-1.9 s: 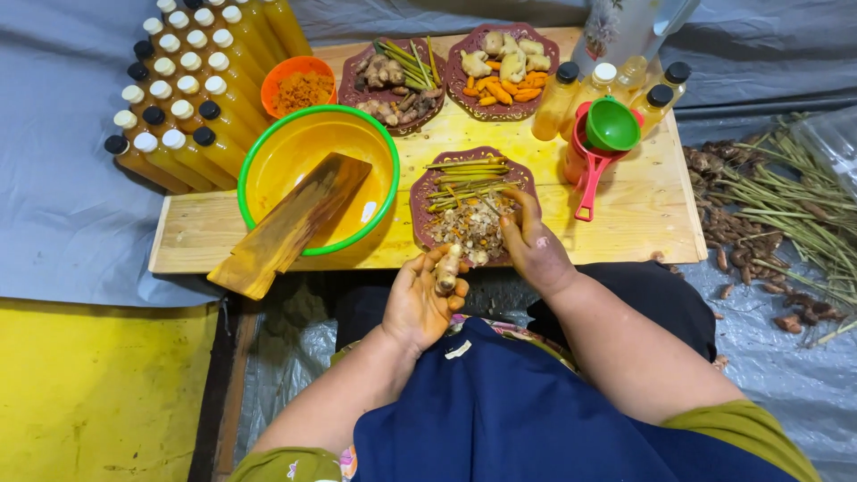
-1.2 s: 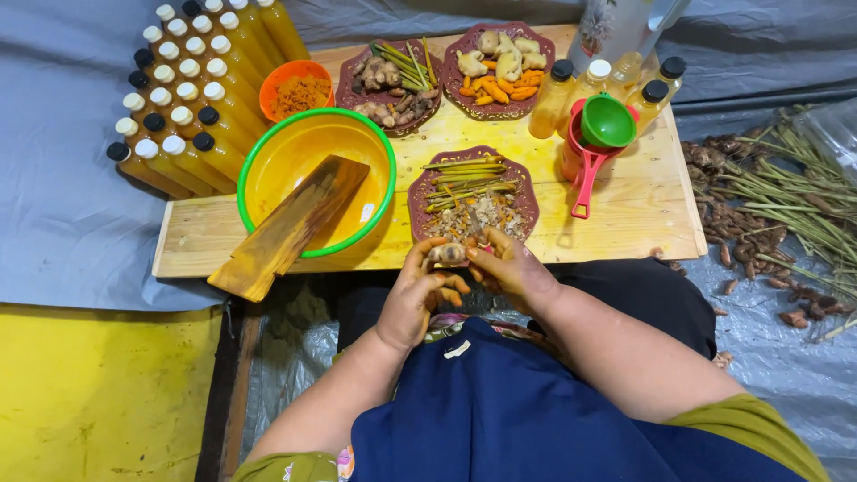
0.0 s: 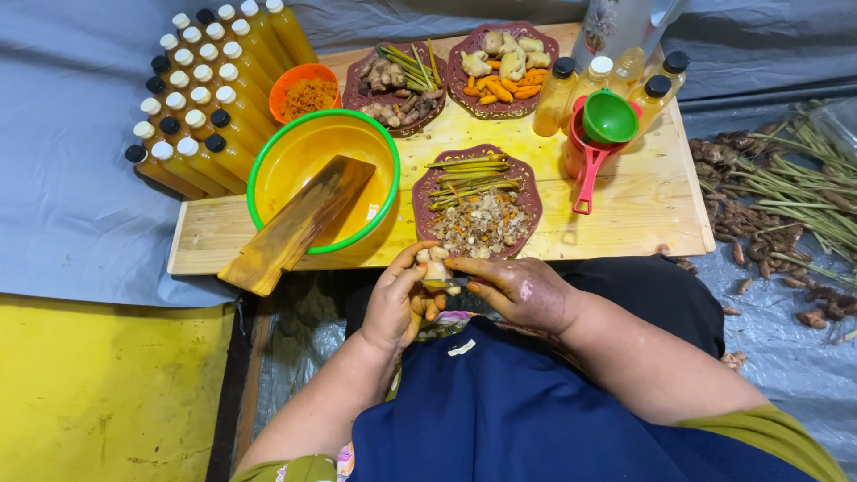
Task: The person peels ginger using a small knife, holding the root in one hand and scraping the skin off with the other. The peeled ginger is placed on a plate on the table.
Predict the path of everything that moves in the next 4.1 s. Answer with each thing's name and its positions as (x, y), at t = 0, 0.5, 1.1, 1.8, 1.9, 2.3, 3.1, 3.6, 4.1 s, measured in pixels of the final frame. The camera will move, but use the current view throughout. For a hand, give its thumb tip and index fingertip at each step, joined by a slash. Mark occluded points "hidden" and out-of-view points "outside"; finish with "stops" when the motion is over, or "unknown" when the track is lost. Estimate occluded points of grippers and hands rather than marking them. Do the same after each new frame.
knobby ginger root: (435, 268) (438, 270) (439, 270) (438, 273) (438, 274) (446, 278) (452, 263) (451, 255) (447, 252)
small paring knife: (449, 283) (444, 273) (448, 269) (451, 272) (451, 271) (454, 268) (470, 228) (466, 236) (470, 228)
left hand: (422, 269)/(433, 246) (426, 270)/(436, 244) (426, 272)/(435, 245) (422, 275)/(434, 246) (424, 275)/(436, 245) (430, 275)/(442, 246) (441, 262)/(449, 231) (442, 255)/(446, 221) (436, 246)/(446, 226)
right hand: (470, 284)/(448, 257) (463, 280)/(447, 256) (467, 276)/(446, 253) (470, 283)/(447, 252) (470, 282)/(447, 252) (475, 282)/(452, 248) (488, 243)/(473, 225) (479, 247)/(467, 225) (484, 244)/(478, 225)

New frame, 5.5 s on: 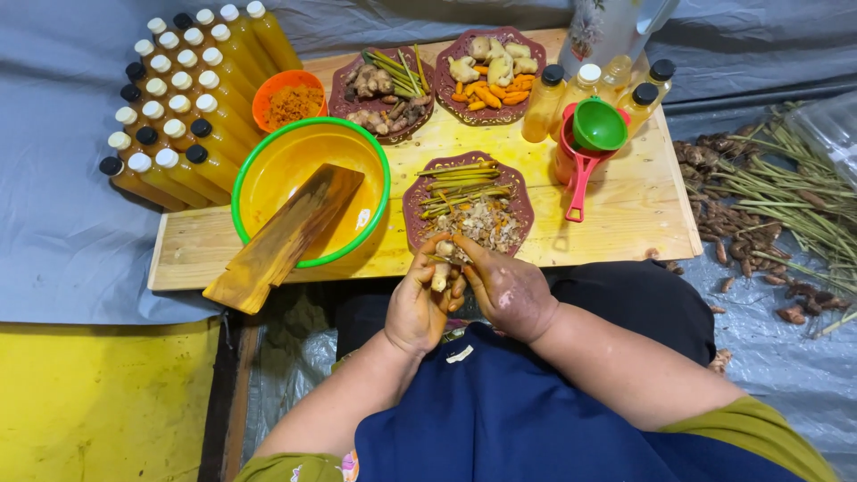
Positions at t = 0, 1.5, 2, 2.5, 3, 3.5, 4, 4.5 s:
small paring knife: (450, 261) (470, 236) (464, 255) (456, 262) (466, 248) (468, 241) stops
left hand: (434, 270)/(447, 233) (436, 270)/(430, 239) (441, 271)/(428, 239) (433, 270)/(439, 251) (433, 272)/(437, 251) (439, 283)/(428, 248) (435, 278)/(446, 255) (433, 268)/(430, 293)
right hand: (465, 270)/(453, 236) (485, 248)/(492, 248) (474, 257)/(483, 262) (470, 267)/(477, 271) (473, 253)/(484, 267) (482, 250)/(493, 260) (481, 240)/(491, 255) (477, 244)/(492, 257)

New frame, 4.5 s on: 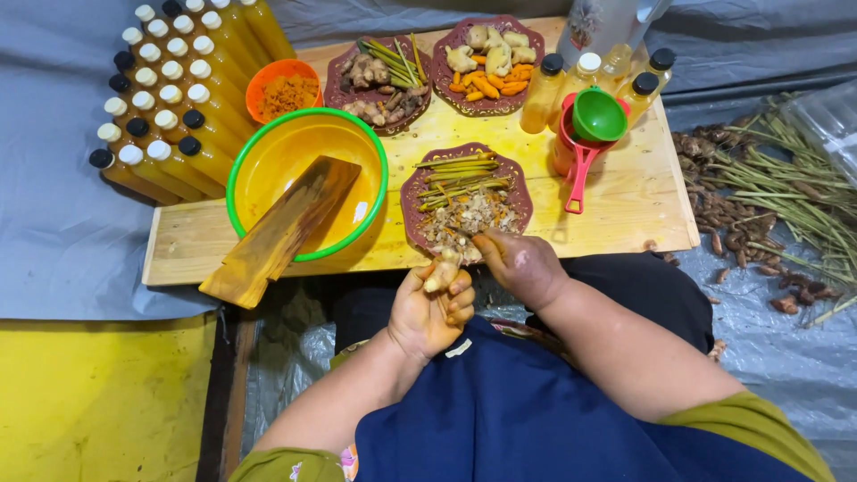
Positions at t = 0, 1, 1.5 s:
small paring knife: (463, 233) (458, 255) (464, 248)
left hand: (432, 265)/(430, 289) (433, 264)/(435, 284) (439, 268)/(456, 260)
right hand: (476, 240)/(491, 253) (470, 251)/(485, 269) (476, 259)/(492, 270)

